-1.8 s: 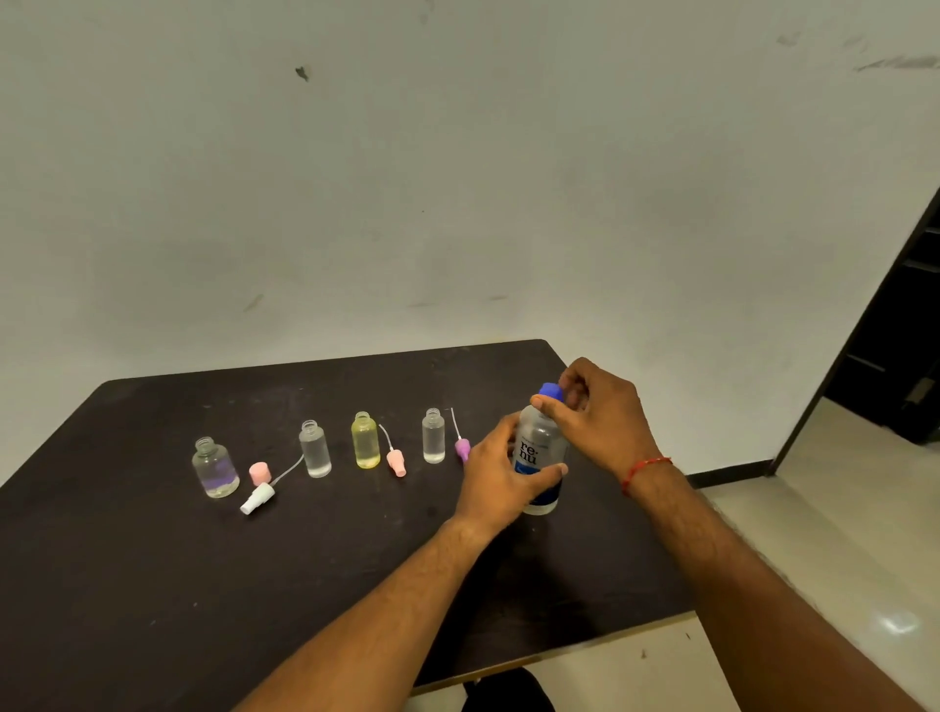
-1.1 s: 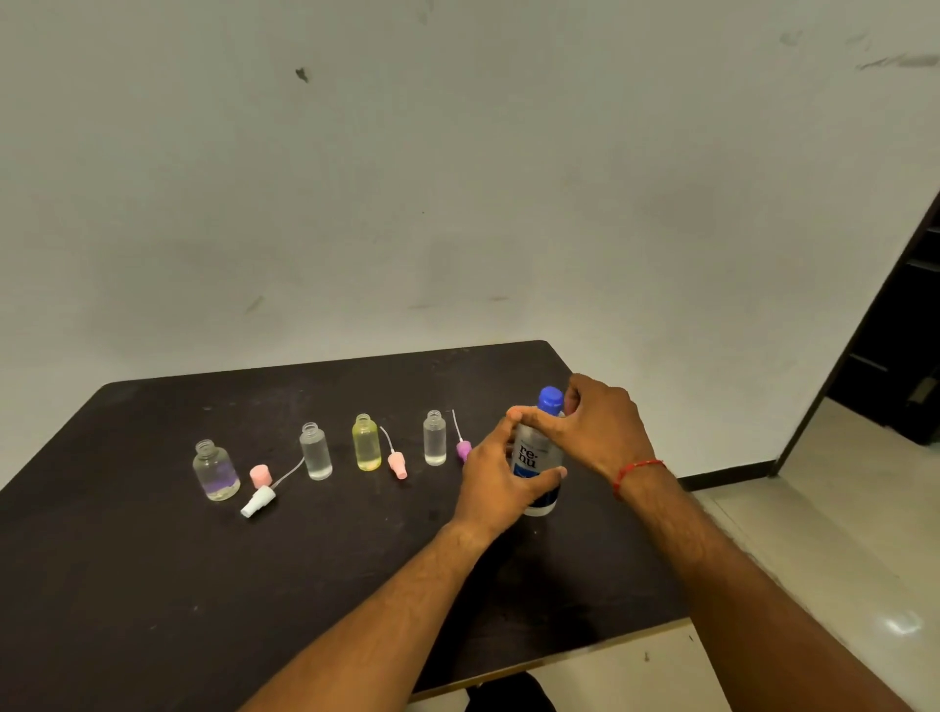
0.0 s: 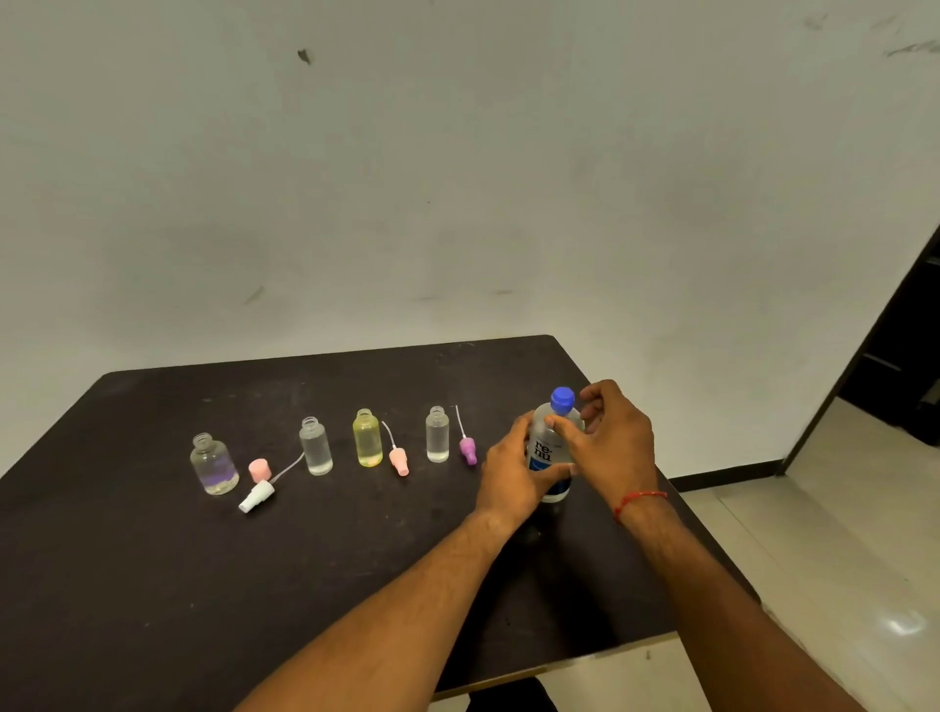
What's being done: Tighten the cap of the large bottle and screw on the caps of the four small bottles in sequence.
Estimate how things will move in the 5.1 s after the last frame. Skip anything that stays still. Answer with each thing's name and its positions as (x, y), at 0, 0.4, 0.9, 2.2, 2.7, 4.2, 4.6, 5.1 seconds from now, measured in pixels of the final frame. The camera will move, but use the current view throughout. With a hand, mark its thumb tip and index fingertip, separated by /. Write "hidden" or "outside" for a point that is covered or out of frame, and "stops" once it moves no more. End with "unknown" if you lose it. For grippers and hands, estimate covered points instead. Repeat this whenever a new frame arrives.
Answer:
purple spray cap: (468, 449) (468, 449) (463, 446) (457, 391) (441, 397) (437, 390) (444, 394) (454, 397)
left hand: (577, 468)/(547, 415) (477, 473)/(453, 445) (445, 443)/(416, 416) (454, 431)/(443, 411) (453, 427)/(443, 410) (459, 417)/(448, 394) (459, 421)/(450, 401) (465, 425)/(464, 415)
right hand: (549, 415)/(580, 398) (496, 448)/(508, 436) (457, 448)/(462, 444) (451, 408)/(443, 391) (427, 419)/(430, 409) (436, 406)/(442, 365) (436, 409)/(443, 365) (444, 410)/(452, 386)

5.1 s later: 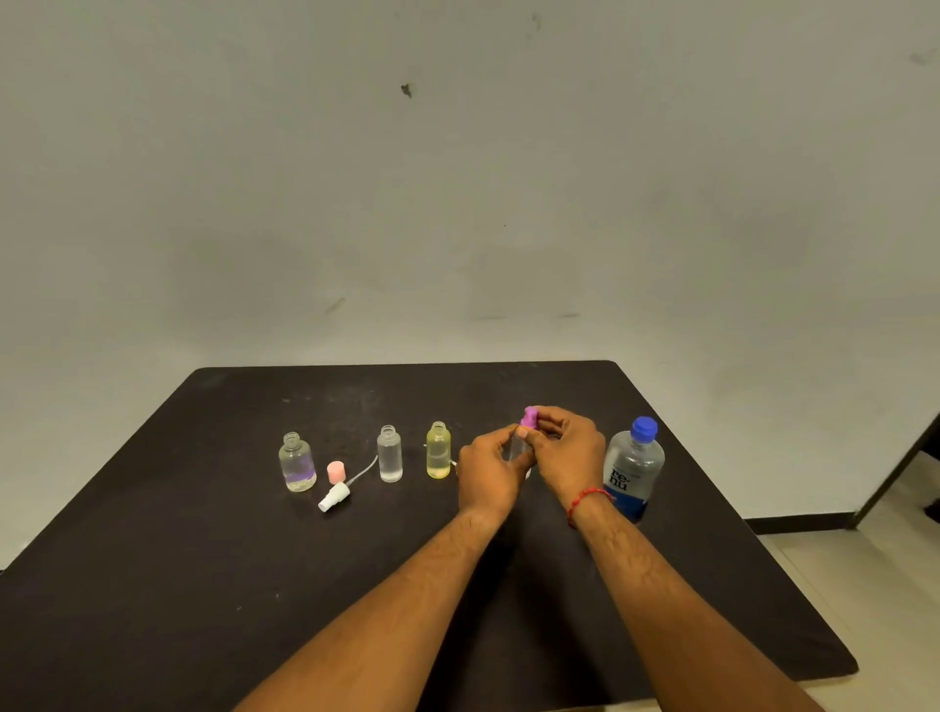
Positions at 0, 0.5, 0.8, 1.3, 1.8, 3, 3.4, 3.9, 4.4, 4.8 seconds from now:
purple spray cap: (530, 417) (514, 418) stops
pink spray cap: hidden hidden hidden (466, 472) (474, 465) (449, 421) stops
left hand: (539, 446)/(539, 436) (502, 458)/(486, 436) (478, 457)/(478, 454) (439, 467)/(422, 451) (452, 450)/(445, 442) (464, 457)/(462, 447) (462, 455)/(461, 453) stops
right hand: (520, 429)/(528, 406) (506, 429)/(512, 411) (501, 434)/(515, 410) (459, 475)/(465, 461) (471, 465)/(474, 462) (447, 422)/(448, 426) (437, 436)/(456, 435) (441, 434)/(455, 403) (443, 432)/(456, 402) (446, 431)/(453, 387)

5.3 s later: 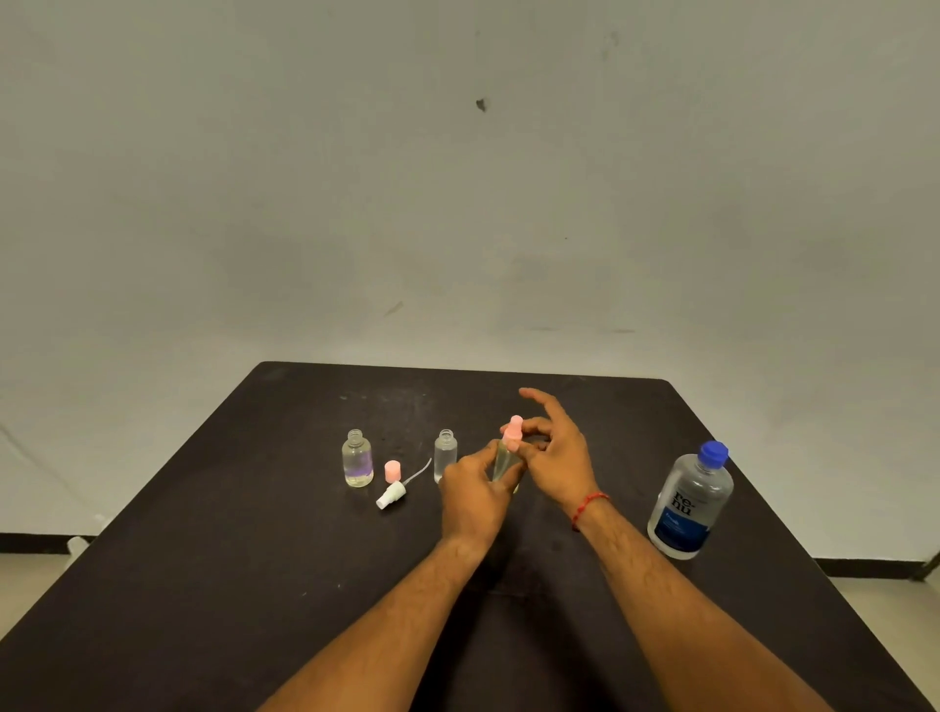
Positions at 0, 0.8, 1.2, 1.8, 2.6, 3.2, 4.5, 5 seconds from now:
white spray cap: (392, 495) (392, 495) (392, 495) (392, 495) (405, 499) (478, 403) (444, 426) (448, 426)
left hand: (523, 457)/(523, 457) (505, 464)/(514, 461) (492, 466)/(478, 451) (368, 476)/(378, 481) (371, 489)/(372, 475) (460, 466)/(444, 448) (453, 466)/(447, 453) (456, 463)/(448, 462)
right hand: (507, 440)/(521, 393) (505, 434)/(522, 419) (503, 436)/(523, 409) (416, 502)/(400, 474) (418, 500)/(397, 492) (474, 407)/(481, 390) (433, 436)/(445, 428) (428, 440)/(451, 403)

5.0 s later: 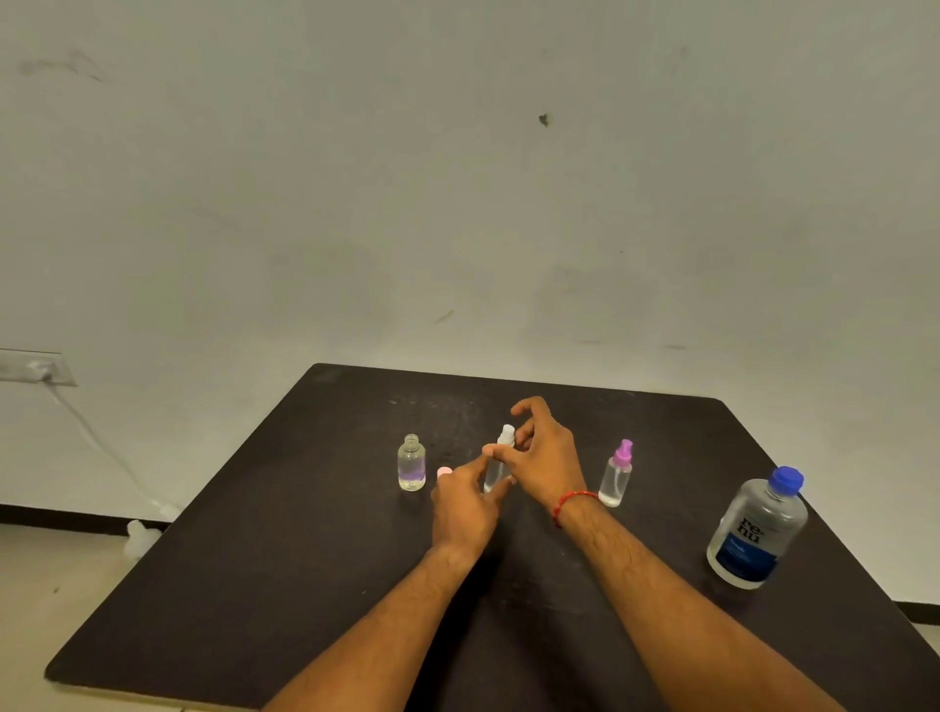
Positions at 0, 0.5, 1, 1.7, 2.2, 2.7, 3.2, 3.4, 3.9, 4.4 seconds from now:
round pink screw cap: (444, 471) (444, 471) (444, 471) (444, 471) (444, 471) (444, 471) (443, 472) (434, 429) stops
left hand: (512, 473)/(503, 472) (511, 470)/(506, 472) (512, 472)/(504, 451) (512, 468)/(516, 469) (476, 474)/(458, 452) (409, 472)/(383, 454) (428, 473)/(415, 446) (433, 474)/(422, 449) (440, 473)/(426, 444) (444, 467)/(432, 446)
right hand: (486, 448)/(510, 413) (483, 445)/(512, 406) (493, 445)/(502, 403) (502, 438)/(507, 424) (498, 446)/(503, 432) (453, 464)/(461, 441) (449, 477)/(437, 469) (438, 431)/(434, 415) (417, 434)/(424, 431) (435, 447)/(417, 417)

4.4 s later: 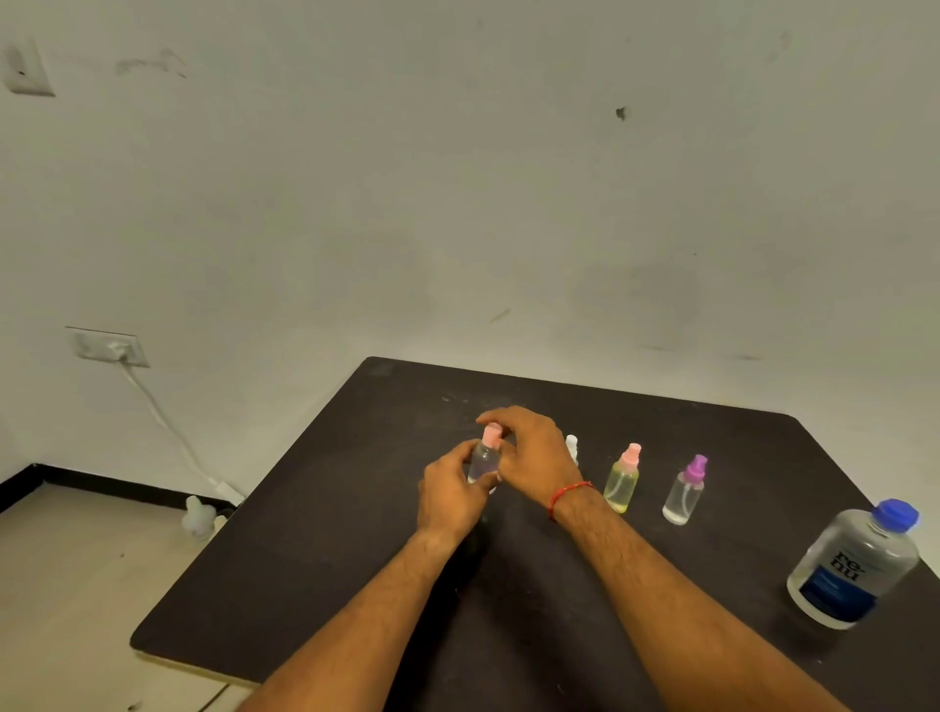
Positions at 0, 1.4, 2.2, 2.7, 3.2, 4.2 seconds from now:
right hand: (498, 450)/(480, 418) (497, 431)/(499, 402) (512, 445)/(492, 414) (509, 443)/(494, 428) (503, 447)/(499, 438) (504, 443)/(501, 427)

